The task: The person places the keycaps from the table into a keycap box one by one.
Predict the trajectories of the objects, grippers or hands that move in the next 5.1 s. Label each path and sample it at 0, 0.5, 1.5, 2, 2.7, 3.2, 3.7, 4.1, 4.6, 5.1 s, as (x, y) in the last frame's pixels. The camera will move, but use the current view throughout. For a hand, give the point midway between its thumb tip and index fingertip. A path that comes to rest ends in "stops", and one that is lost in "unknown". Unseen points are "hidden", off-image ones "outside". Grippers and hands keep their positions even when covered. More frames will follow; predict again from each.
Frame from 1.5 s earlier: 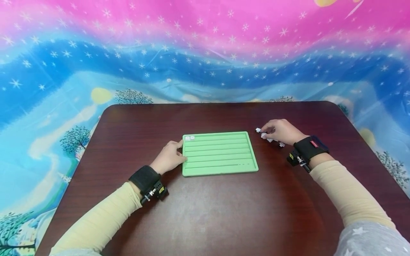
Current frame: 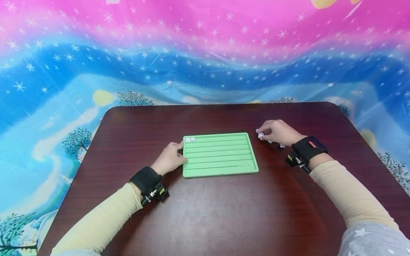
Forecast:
white keycap: (261, 135) (254, 135) (240, 136) (235, 135) (226, 134) (220, 135) (215, 135) (211, 136) (206, 136) (200, 137)
right hand: (261, 136) (255, 137) (241, 138) (236, 137) (227, 136) (221, 137) (216, 137) (212, 138) (207, 139) (201, 141)

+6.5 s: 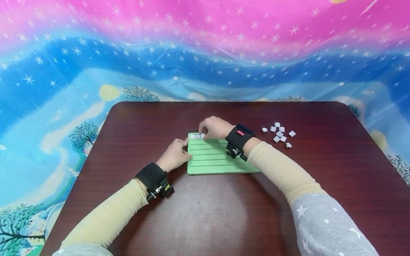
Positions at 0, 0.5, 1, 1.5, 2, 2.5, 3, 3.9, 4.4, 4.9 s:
white keycap: (277, 139) (277, 139) (277, 139) (277, 139) (277, 139) (277, 139) (276, 138) (272, 136) (265, 136) (258, 136)
right hand: (204, 138) (207, 136) (223, 131) (246, 129) (269, 133) (277, 139) (278, 139) (272, 137) (266, 136) (258, 137)

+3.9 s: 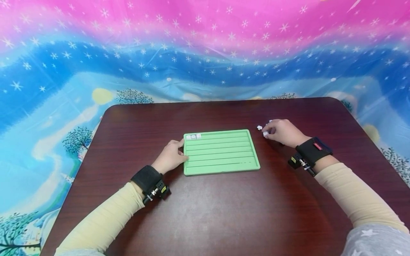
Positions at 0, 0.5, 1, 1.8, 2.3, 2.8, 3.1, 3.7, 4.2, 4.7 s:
white keycap: (266, 134) (260, 134) (252, 134) (241, 133) (233, 132) (228, 132) (226, 132) (220, 133) (212, 134) (205, 134)
right hand: (267, 134) (261, 134) (253, 135) (243, 134) (234, 134) (230, 134) (227, 134) (221, 134) (213, 135) (206, 135)

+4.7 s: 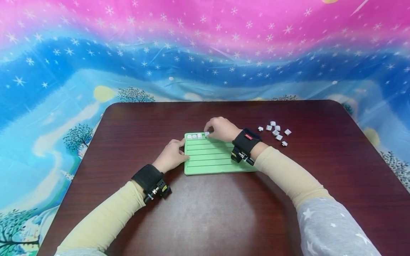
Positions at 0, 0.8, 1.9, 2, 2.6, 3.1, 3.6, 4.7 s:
right hand: (208, 135) (206, 137) (205, 137) (206, 137) (206, 138) (219, 136) (245, 134) (280, 136)

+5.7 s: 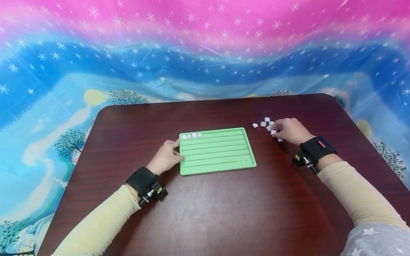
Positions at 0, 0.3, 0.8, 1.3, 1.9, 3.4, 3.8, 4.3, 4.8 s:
white keycap: (274, 133) (273, 132) (270, 132) (260, 130) (244, 129) (218, 130) (212, 131) (206, 134) (204, 134)
right hand: (275, 133) (274, 133) (271, 132) (261, 131) (246, 131) (220, 132) (214, 133) (208, 136) (206, 137)

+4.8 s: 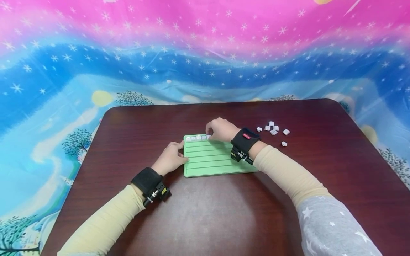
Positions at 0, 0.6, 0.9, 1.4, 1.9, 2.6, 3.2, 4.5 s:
right hand: (210, 139) (210, 139) (209, 139) (210, 139) (216, 134) (253, 127) (282, 127) (288, 133)

